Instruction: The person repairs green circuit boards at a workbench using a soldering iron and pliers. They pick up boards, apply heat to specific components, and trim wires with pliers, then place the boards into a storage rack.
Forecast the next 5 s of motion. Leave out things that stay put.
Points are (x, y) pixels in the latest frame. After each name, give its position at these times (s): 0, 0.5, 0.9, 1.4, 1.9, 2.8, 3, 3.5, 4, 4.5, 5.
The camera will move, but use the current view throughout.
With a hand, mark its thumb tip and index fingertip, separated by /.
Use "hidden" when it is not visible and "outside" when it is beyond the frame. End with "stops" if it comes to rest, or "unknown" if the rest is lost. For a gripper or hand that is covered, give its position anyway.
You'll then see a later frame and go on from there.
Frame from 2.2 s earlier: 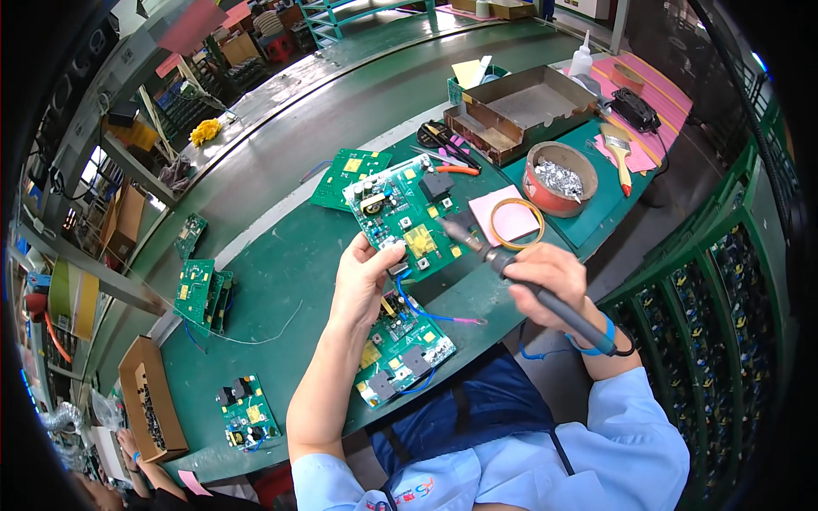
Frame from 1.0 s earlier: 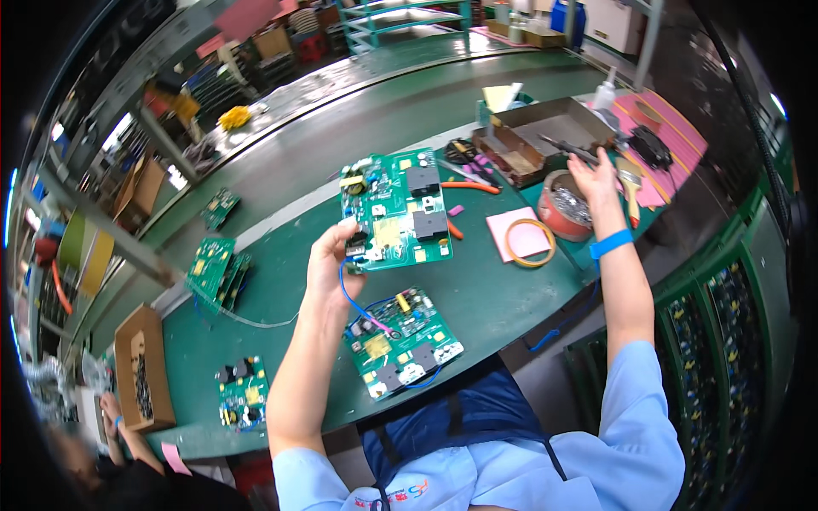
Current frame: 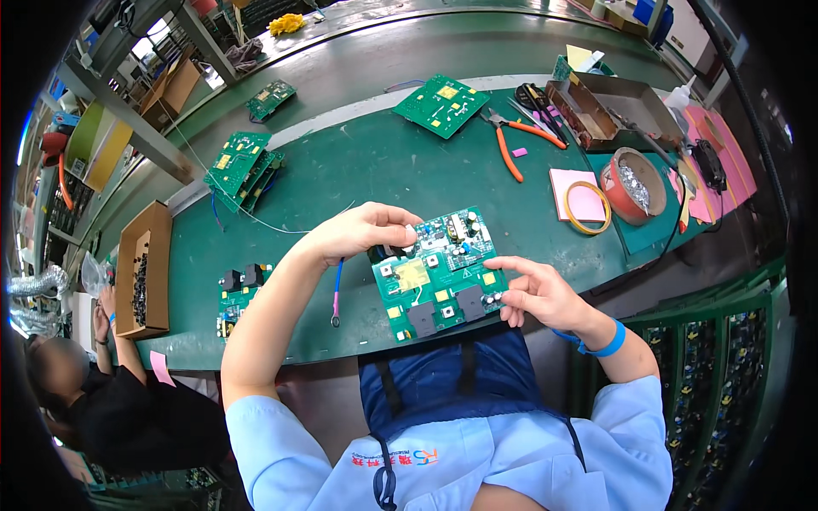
green circuit board with blue wire: (441, 105) (441, 105) (441, 105) (442, 107) (436, 126) (450, 133) (450, 134) (447, 133) (450, 128) (434, 143) (397, 153)
green circuit board with blue wire: (271, 100) (271, 100) (271, 100) (271, 100) (271, 100) (271, 100) (271, 100) (334, 61) (363, 73) (346, 142) (346, 142)
left hand: (416, 237)/(424, 231) (419, 234)/(421, 222) (407, 131)/(404, 133) (419, 123)/(417, 118) (391, 141)/(389, 122) (301, 104)/(305, 102) (296, 101)/(302, 100) (307, 97)/(305, 94) (323, 113)/(317, 104) (325, 181)/(325, 175) (349, 125)/(379, 124)
right hand: (505, 295)/(486, 264) (508, 291)/(493, 256) (495, 129)/(488, 122) (477, 156)/(474, 152) (498, 132)/(477, 128) (492, 143)/(477, 141) (492, 143)/(477, 140) (489, 145)/(474, 142) (494, 139)/(476, 134) (488, 137)/(466, 134) (472, 108)/(470, 102)

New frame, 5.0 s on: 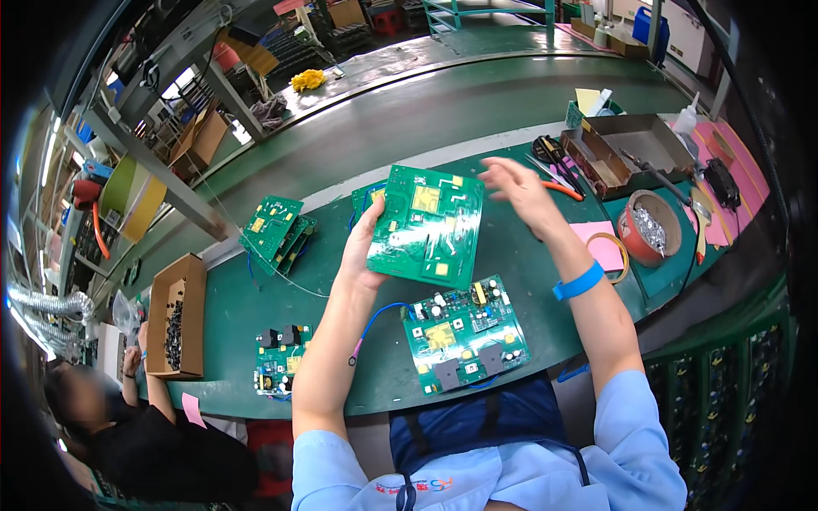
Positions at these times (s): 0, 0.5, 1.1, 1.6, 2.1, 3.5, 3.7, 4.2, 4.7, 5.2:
orange-handled cutting pliers: (557, 189) (557, 189) (541, 158) (484, 196) (467, 203) (534, 185) (558, 187) stops
green circuit board with blue wire: (426, 226) (405, 214) (413, 216) (434, 220) (448, 227) (421, 213) (403, 192) (437, 198) (441, 207) (455, 212)
left hand: (379, 197)/(407, 195) (359, 202)/(381, 193) (366, 206)/(391, 196) (393, 215)/(412, 201) (410, 222)/(421, 205) (372, 214)/(393, 199) (384, 220)/(377, 174) (444, 256)/(473, 223) (380, 202)/(361, 178) (421, 232)/(421, 221)
right hand: (493, 174)/(491, 166) (526, 225)/(540, 178) (534, 181)/(535, 168) (501, 213)/(501, 179) (495, 213)/(489, 181) (512, 203)/(522, 177) (509, 198)/(512, 181) (509, 195)/(477, 188) (494, 210)/(476, 203) (498, 210)/(491, 210)

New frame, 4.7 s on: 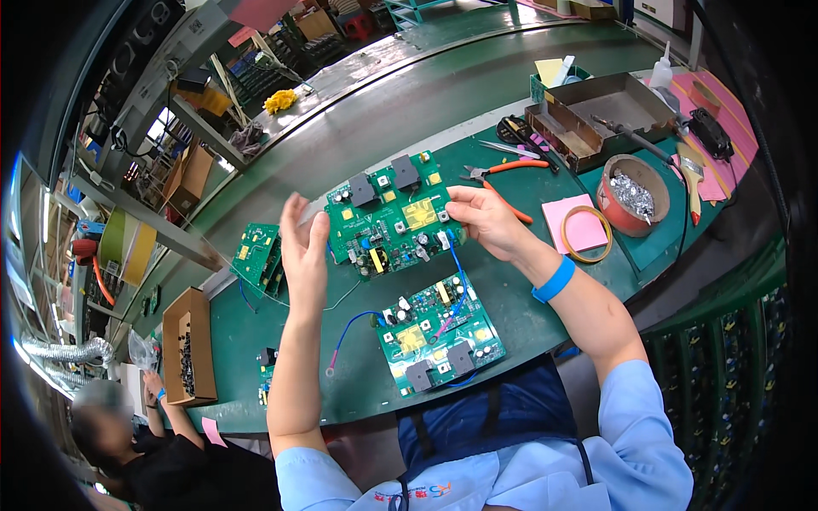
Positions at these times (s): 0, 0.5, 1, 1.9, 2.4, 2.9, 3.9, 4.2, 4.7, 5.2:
green circuit board with blue wire: (391, 213) (410, 215) (423, 221) (429, 230) (406, 208) (455, 174) (431, 337) stops
green circuit board with blue wire: (344, 221) (344, 221) (344, 221) (344, 221) (344, 221) (361, 219) (368, 216) (367, 209) (384, 207) (378, 211)
left hand: (332, 219)/(315, 199) (382, 240)/(382, 228) (390, 243)/(389, 236) (404, 248)/(406, 231) (368, 224)/(379, 217) (333, 214)/(318, 209) (350, 217)/(351, 215) (343, 225)/(348, 214) (353, 230)/(357, 219) (347, 211)/(355, 204)
right hand: (448, 206)/(430, 201) (457, 204)/(450, 205) (459, 207)/(447, 205) (457, 204)/(453, 208) (483, 171)/(478, 181) (501, 165)/(485, 162) (505, 308)/(498, 289) (420, 472)/(433, 457) (444, 497)/(472, 465) (454, 169)/(456, 165)

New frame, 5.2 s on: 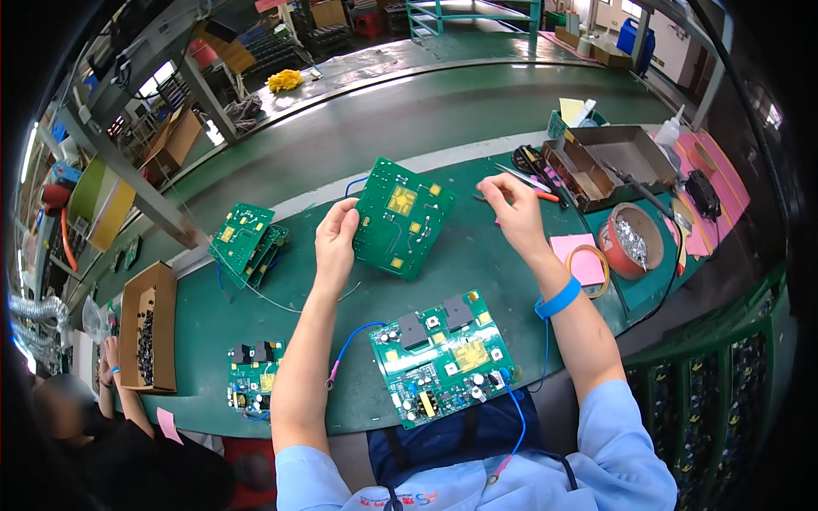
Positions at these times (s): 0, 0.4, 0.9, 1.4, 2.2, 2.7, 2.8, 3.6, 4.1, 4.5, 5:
orange-handled cutting pliers: (521, 194) (521, 194) (521, 194) (502, 201) (486, 191) (463, 195) (462, 195) (460, 205) (462, 202) (500, 176) (462, 198)
green circuit board with blue wire: (401, 217) (428, 242) (427, 228) (398, 217) (395, 217) (413, 221) stops
left hand: (359, 210)/(367, 204) (389, 208)/(392, 200) (364, 202)/(403, 206) (335, 204)/(381, 194) (335, 207)/(376, 194) (371, 224)/(395, 208) (375, 227)/(396, 210) (384, 224)/(402, 210) (377, 223)/(401, 211) (365, 217)/(397, 206) (370, 220)/(398, 209)
right hand: (480, 189)/(480, 185) (461, 218)/(451, 210) (470, 207)/(459, 202) (506, 225)/(513, 220) (492, 214)/(499, 188) (480, 221)/(486, 185) (480, 222)/(486, 186) (475, 228)/(474, 206) (476, 222)/(476, 201) (485, 197)/(493, 183) (478, 227)/(474, 193)

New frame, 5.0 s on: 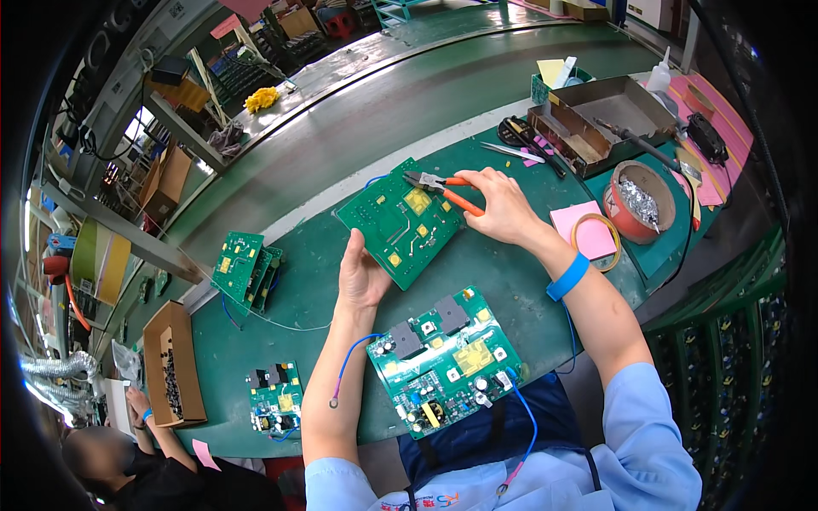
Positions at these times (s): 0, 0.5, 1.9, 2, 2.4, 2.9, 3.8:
orange-handled cutting pliers: (446, 187) (444, 189) (496, 176) stops
right hand: (471, 213)/(461, 178) (471, 209)/(456, 183) (463, 192)/(458, 185) (454, 199)/(443, 198) (451, 204)/(440, 212) (456, 197)/(444, 210) (455, 195)/(448, 212)

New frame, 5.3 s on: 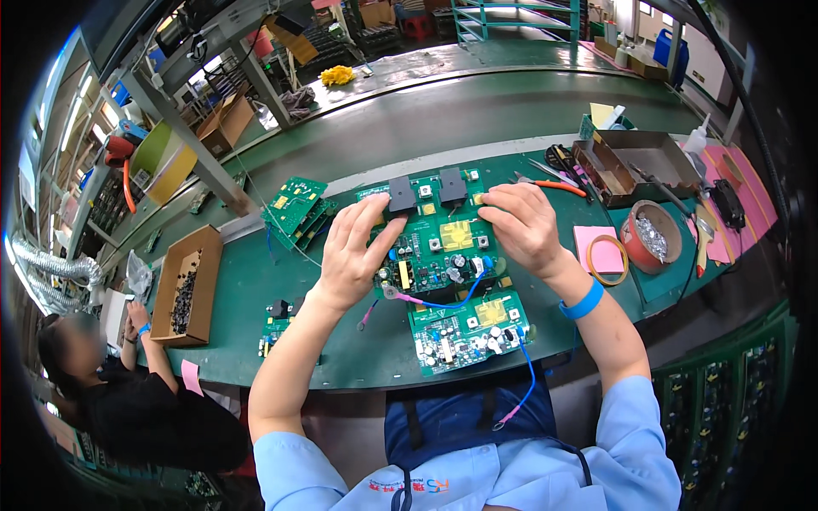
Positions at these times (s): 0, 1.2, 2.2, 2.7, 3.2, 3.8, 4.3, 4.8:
green circuit board with blue wire: hidden hidden (452, 332) hidden hidden hidden (451, 307) (452, 319)
green circuit board with blue wire: hidden hidden (446, 341) hidden hidden hidden (434, 316) (439, 326)
green circuit board with blue wire: (469, 326) (469, 326) (469, 326) hidden hidden hidden (467, 299) (465, 314)
green circuit board with blue wire: (437, 236) (479, 311) (485, 307) (485, 307) hidden hidden (487, 292) (483, 304)
green circuit board with blue wire: (277, 330) (277, 330) (292, 332) (342, 268) (472, 296) (473, 307) (522, 279) (524, 287)
left hand: (383, 241)/(398, 218) (415, 322)/(440, 300) (256, 321)/(263, 321) (282, 286)/(299, 264) (387, 289)/(405, 290) (414, 319)/(429, 324) (438, 302)/(454, 302) (459, 309)/(468, 307)
right hand: (496, 217)/(490, 211) (527, 283)/(524, 278) (502, 201)/(497, 196) (518, 198)/(508, 193) (518, 349)/(504, 302) (518, 358)/(498, 299) (560, 337)/(553, 297) (551, 348)/(549, 299)

